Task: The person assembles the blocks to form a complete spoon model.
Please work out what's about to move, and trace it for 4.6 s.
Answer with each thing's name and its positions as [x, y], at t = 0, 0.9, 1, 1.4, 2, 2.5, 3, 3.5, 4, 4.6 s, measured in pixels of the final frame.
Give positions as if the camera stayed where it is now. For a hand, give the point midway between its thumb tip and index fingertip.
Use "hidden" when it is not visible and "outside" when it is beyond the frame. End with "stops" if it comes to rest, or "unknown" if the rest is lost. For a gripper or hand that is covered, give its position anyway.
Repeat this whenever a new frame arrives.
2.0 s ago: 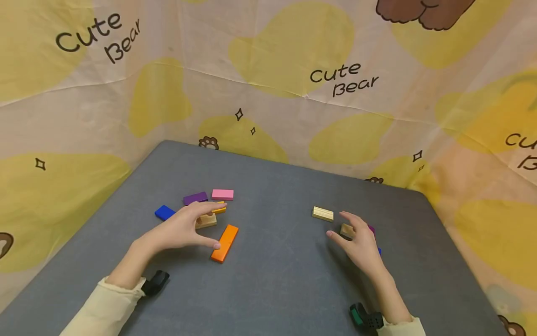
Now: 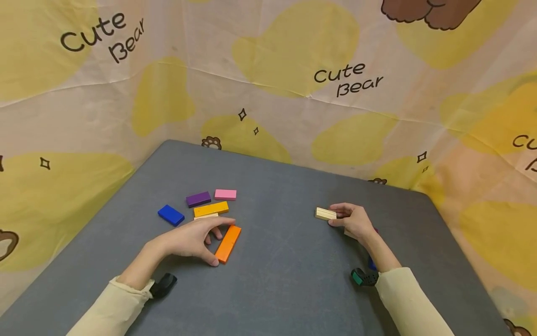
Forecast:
long orange block: [228, 244] [235, 242] [238, 241] [266, 237] [282, 227] [285, 231] stops
left hand: [223, 243] [230, 241] [234, 240] [262, 237] [278, 227] [282, 230] [281, 230] [280, 229] [278, 229] [279, 233]

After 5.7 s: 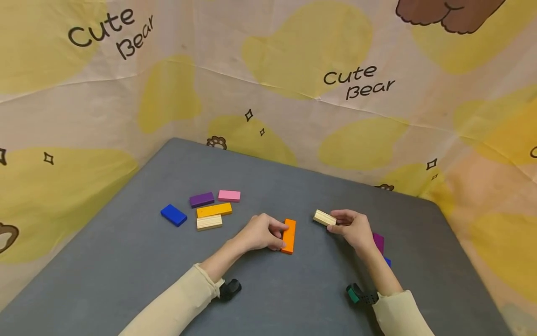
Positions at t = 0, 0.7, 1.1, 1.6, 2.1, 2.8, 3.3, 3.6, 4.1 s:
striped pale wooden block: [325, 218] [303, 216] [292, 214] stops
right hand: [325, 222] [302, 218] [293, 215] [292, 214] [292, 215] [292, 216] [293, 215] [315, 218] [368, 237]

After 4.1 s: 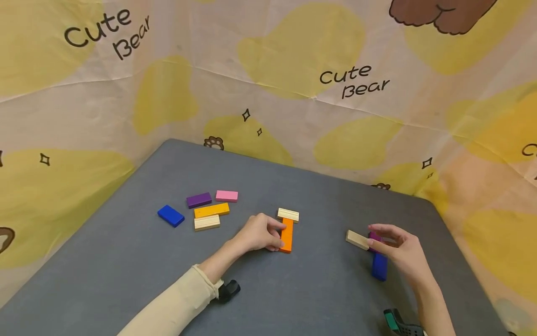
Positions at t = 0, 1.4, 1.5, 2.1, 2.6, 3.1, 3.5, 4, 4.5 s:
blue block: [379, 267] [379, 267] [379, 267] [380, 264] [379, 265] [382, 265] [370, 259] [320, 259] [293, 268]
right hand: [364, 234] [382, 262] [383, 262] [381, 265] [377, 263] [380, 262] [369, 258] [321, 258] [291, 267]

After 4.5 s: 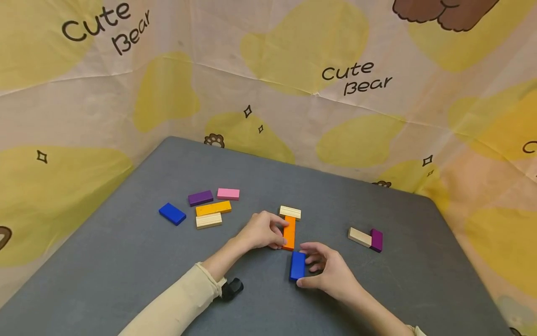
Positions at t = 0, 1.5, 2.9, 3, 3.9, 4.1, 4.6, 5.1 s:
blue block: [298, 266] [288, 262] stops

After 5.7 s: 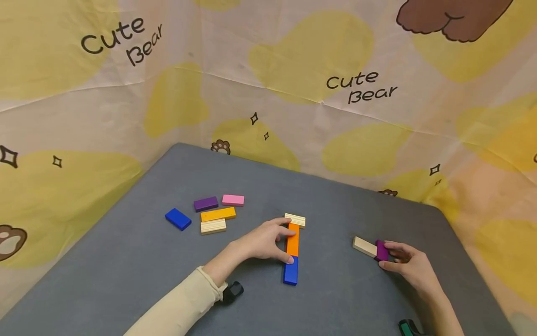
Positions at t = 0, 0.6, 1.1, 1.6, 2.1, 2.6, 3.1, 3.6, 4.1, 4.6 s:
magenta-purple block: [383, 250] [383, 252] [382, 253] [383, 253] [386, 250] [378, 247] [360, 249] [321, 270] [304, 296] [298, 300]
right hand: [376, 253] [377, 255] [377, 256] [378, 257] [382, 254] [374, 250] [356, 254] [319, 276] [301, 302] [295, 304]

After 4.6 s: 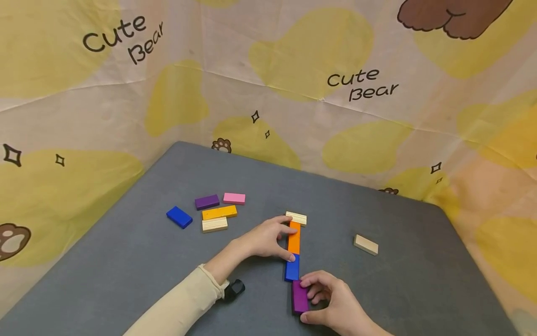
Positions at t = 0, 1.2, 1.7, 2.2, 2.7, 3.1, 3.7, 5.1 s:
right hand: [296, 301] [287, 302] [288, 301] [288, 301] [289, 300] [295, 280] [290, 267] [289, 268]

